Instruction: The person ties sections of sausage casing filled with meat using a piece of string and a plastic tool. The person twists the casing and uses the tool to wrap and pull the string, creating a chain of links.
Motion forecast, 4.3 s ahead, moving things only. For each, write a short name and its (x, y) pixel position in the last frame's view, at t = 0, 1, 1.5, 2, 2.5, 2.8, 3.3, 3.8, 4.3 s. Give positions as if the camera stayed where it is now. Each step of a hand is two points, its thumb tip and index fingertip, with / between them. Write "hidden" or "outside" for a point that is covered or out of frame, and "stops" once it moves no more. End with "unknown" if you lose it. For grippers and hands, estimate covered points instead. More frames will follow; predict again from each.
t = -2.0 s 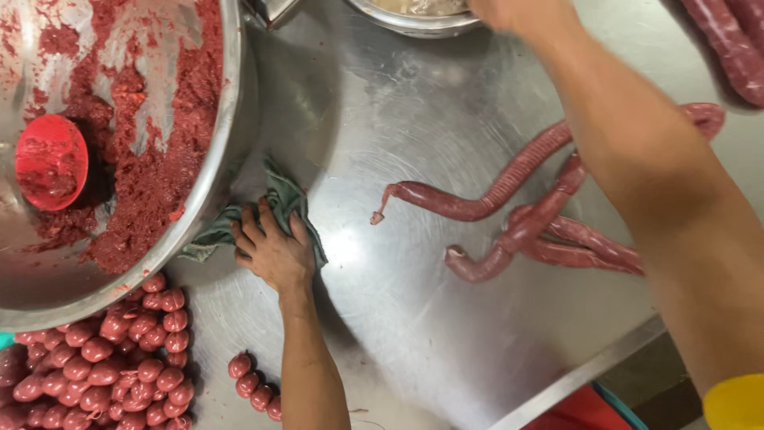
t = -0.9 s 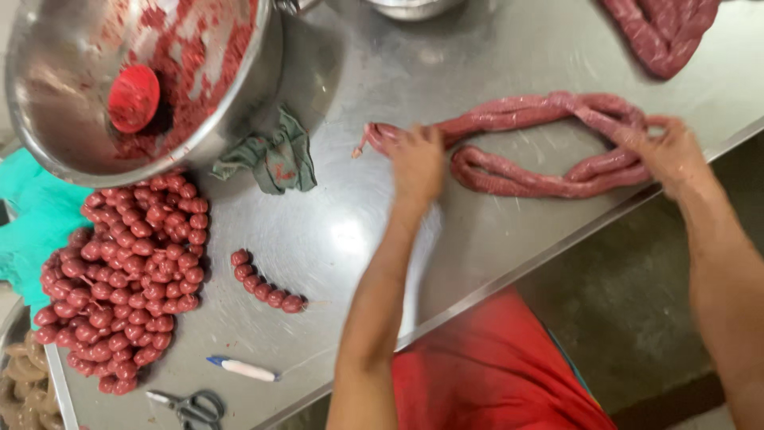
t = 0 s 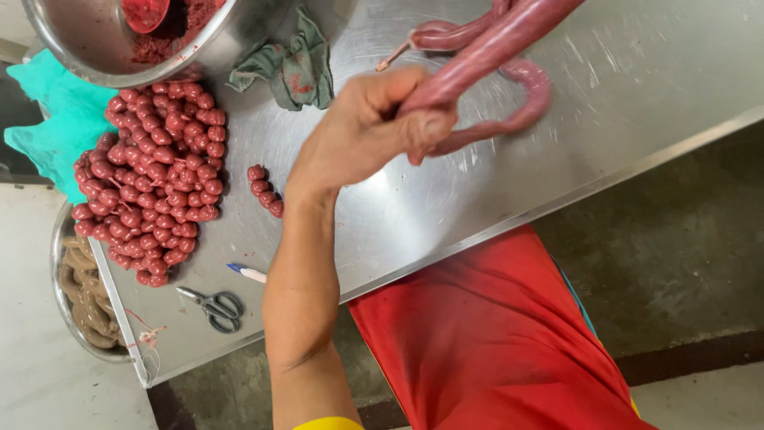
long meat-filled sausage casing: (489, 57) (556, 203) (581, 128) (567, 133) (539, 162) (542, 162) (557, 166) (530, 194) (528, 148)
left hand: (446, 125)/(444, 126) (523, 222)/(505, 211) (482, 179)/(462, 146) (468, 159)/(451, 123) (378, 127)/(369, 100) (540, 104)/(547, 108) (499, 104)/(502, 114) (468, 204)/(485, 203) (354, 151)/(367, 146)
right hand: (562, 160)/(564, 123) (616, 215)/(604, 180) (672, 147)/(654, 118) (511, 73)/(519, 25) (580, 96)/(559, 108) (562, 97)/(553, 110) (580, 44)/(584, 23) (519, 215)/(532, 196) (641, 137)/(631, 117)

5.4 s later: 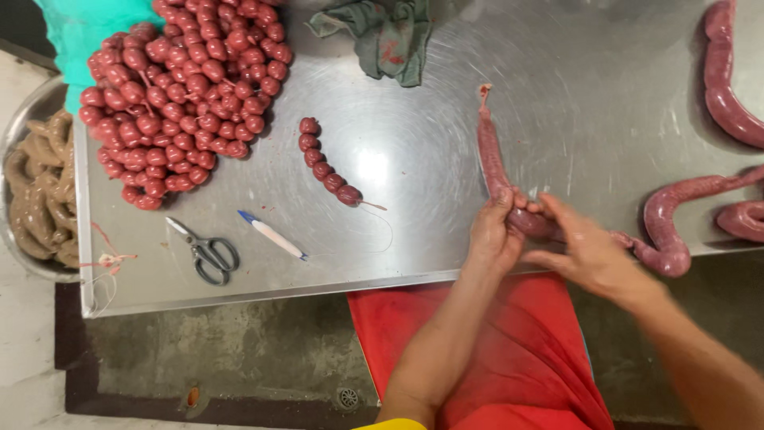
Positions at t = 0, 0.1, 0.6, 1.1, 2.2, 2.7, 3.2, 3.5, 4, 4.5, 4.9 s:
long meat-filled sausage casing: (621, 241) (612, 240) (561, 230) (563, 214) (470, 210) (490, 217) (505, 214) (507, 197) (481, 187) (481, 187) (517, 193)
green cloth rag: (380, 36) (380, 36) (380, 36) (380, 36) (380, 36) (380, 36) (380, 36) (425, 29) (456, 78) (366, 61) (366, 61)
left hand: (500, 189)/(510, 194) (490, 186)/(502, 191) (498, 185)/(506, 187) (490, 190)/(499, 187) (404, 231)/(411, 235) (206, 164)/(207, 172) outside (462, 40)/(455, 18) (439, 23)/(466, 37) (382, 190)/(379, 181) (440, 215)/(435, 192)
right hand: (542, 255)/(553, 202) (527, 249)/(538, 207) (590, 249)/(593, 221) (633, 222)/(633, 198) (525, 224)/(520, 209) (525, 238)/(521, 224) (526, 242)/(522, 224) (531, 239)/(525, 214) (466, 73)/(457, 67) unknown

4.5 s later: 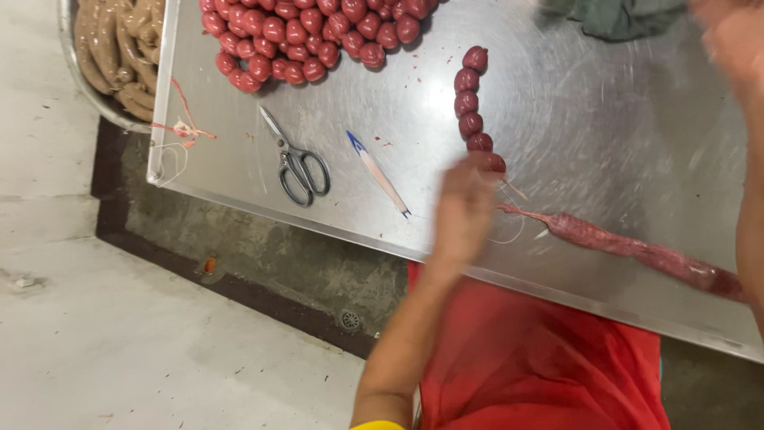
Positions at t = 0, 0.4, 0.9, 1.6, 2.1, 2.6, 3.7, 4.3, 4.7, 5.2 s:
long meat-filled sausage casing: (639, 251) (679, 280) (702, 294) (635, 259) (629, 267) (572, 273) (572, 273) (572, 273) (631, 252) (622, 231)
gray-handled scissors: (296, 162) (296, 162) (296, 162) (357, 197) (505, 265) (343, 227) (285, 204) stops
blue plastic netting needle with white string: (380, 174) (380, 174) (380, 174) (380, 174) (380, 174) (380, 174) (374, 167) (433, 226) (417, 218) (302, 238)
knotted scrap of casing: hidden hidden hidden hidden (520, 203) hidden (198, 172) stops
left hand: (496, 181)/(493, 166) (533, 232)/(544, 206) (407, 174)/(394, 160) (364, 211)/(350, 189) (509, 279)/(486, 229) (379, 236)/(354, 208) (400, 161)/(394, 153) (448, 212)/(446, 199) (429, 209)/(430, 195) (312, 225)/(320, 215)

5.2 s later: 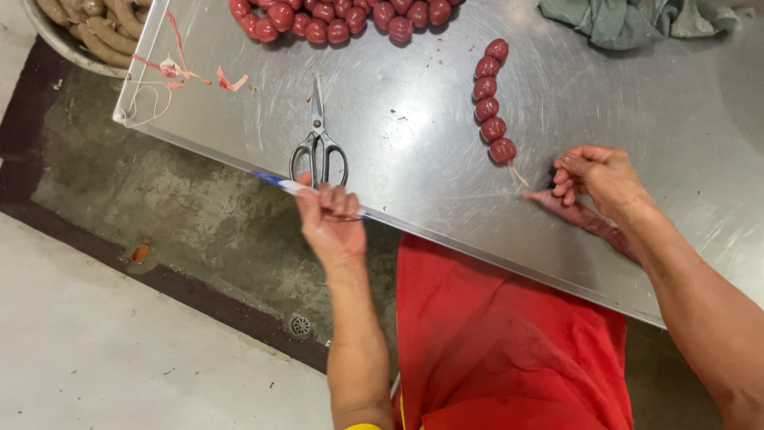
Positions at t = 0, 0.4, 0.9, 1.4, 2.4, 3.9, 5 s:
long meat-filled sausage casing: (591, 222) (591, 222) (691, 272) (590, 224) (623, 234) (542, 178) (622, 235)
blue plastic netting needle with white string: (308, 195) (322, 195) (237, 191) (454, 155) (338, 186) (345, 207) (498, 196)
left hand: (308, 188)/(317, 179) (324, 194)/(329, 175) (261, 188)/(266, 168) (453, 143)/(462, 131) (337, 185)/(345, 176) (349, 219)/(358, 199) (499, 198)/(506, 195)
right hand: (562, 163)/(555, 171) (550, 172)/(542, 166) (523, 190)/(527, 182) (546, 139)/(541, 131) (555, 161)/(549, 171) (554, 164)/(558, 155) (540, 166)/(544, 162)

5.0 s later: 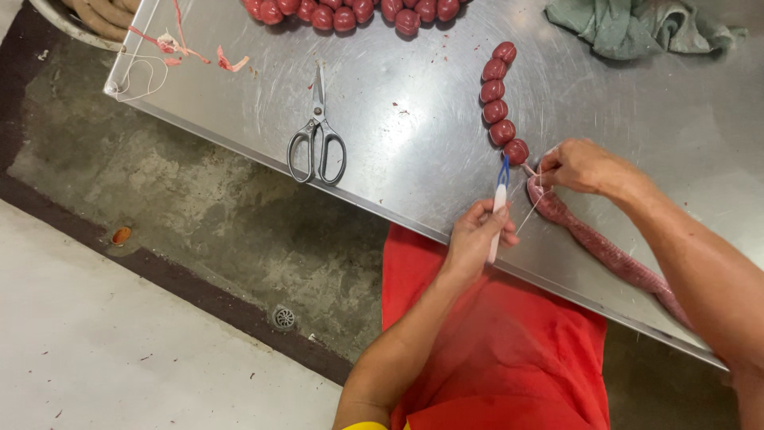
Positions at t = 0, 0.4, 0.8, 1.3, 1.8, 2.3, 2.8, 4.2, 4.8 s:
long meat-filled sausage casing: (615, 257) (635, 279) (637, 283) (651, 284) (623, 291) (603, 267) (578, 273) (590, 274) (556, 268)
blue plastic netting needle with white string: (499, 209) (465, 211) (378, 74) (610, 188) (559, 164) (370, 120) (532, 226) (530, 228) (464, 195)
short chain of round sausage links: (494, 105) (494, 105) (502, 125) (525, 120) (515, 137) (528, 150) (525, 148) (520, 148) (511, 165)
left hand: (500, 212)/(506, 208) (462, 226)/(472, 217) (387, 99)/(398, 89) (587, 217)/(601, 194) (576, 164)/(565, 139) (369, 125)/(398, 128) (520, 236)/(525, 222) (520, 240)/(521, 221) (480, 199)/(475, 195)
right hand: (541, 182)/(545, 178) (567, 181)/(564, 184) (561, 183)/(569, 180) (591, 195)/(590, 190) (551, 210)/(550, 203) (580, 190)/(578, 193) (570, 202)/(569, 194) (582, 198)/(586, 191) (503, 217)/(493, 220)

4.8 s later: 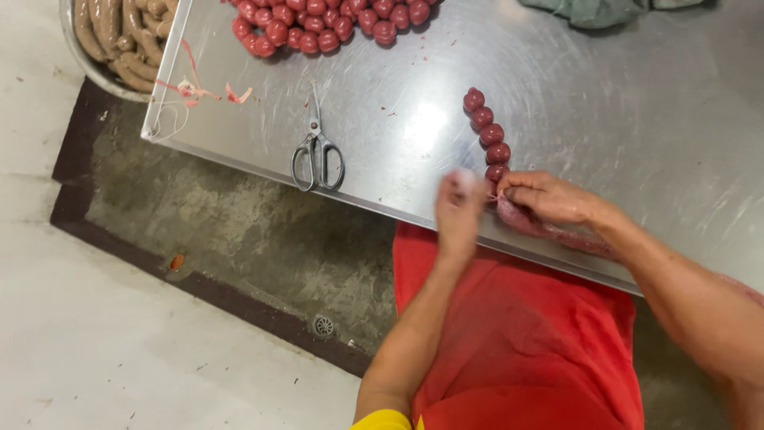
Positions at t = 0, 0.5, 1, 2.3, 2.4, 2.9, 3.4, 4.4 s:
long meat-filled sausage casing: (573, 241) (682, 276) (547, 218) (508, 163) (582, 205) (588, 220) (608, 239) (598, 217)
blue plastic netting needle with white string: (466, 182) (342, 222) (373, 181) (449, 187) (413, 222) (410, 218) (566, 132) (418, 146)
short chain of round sausage links: (493, 143) (483, 143) (482, 144) (475, 72) stops
left hand: (482, 183)/(477, 179) (357, 214)/(369, 244) (389, 177)/(393, 186) (449, 199)/(457, 176) (415, 230)/(418, 211) (400, 231)/(392, 213) (571, 145)/(557, 138) (437, 148)/(444, 141)
right hand: (508, 197)/(500, 201) (510, 190)/(507, 204) (550, 222)/(550, 196) (516, 187)/(501, 180) (535, 151)/(528, 149) (493, 169)/(499, 149) (490, 203)/(497, 162) (475, 182)/(491, 167)

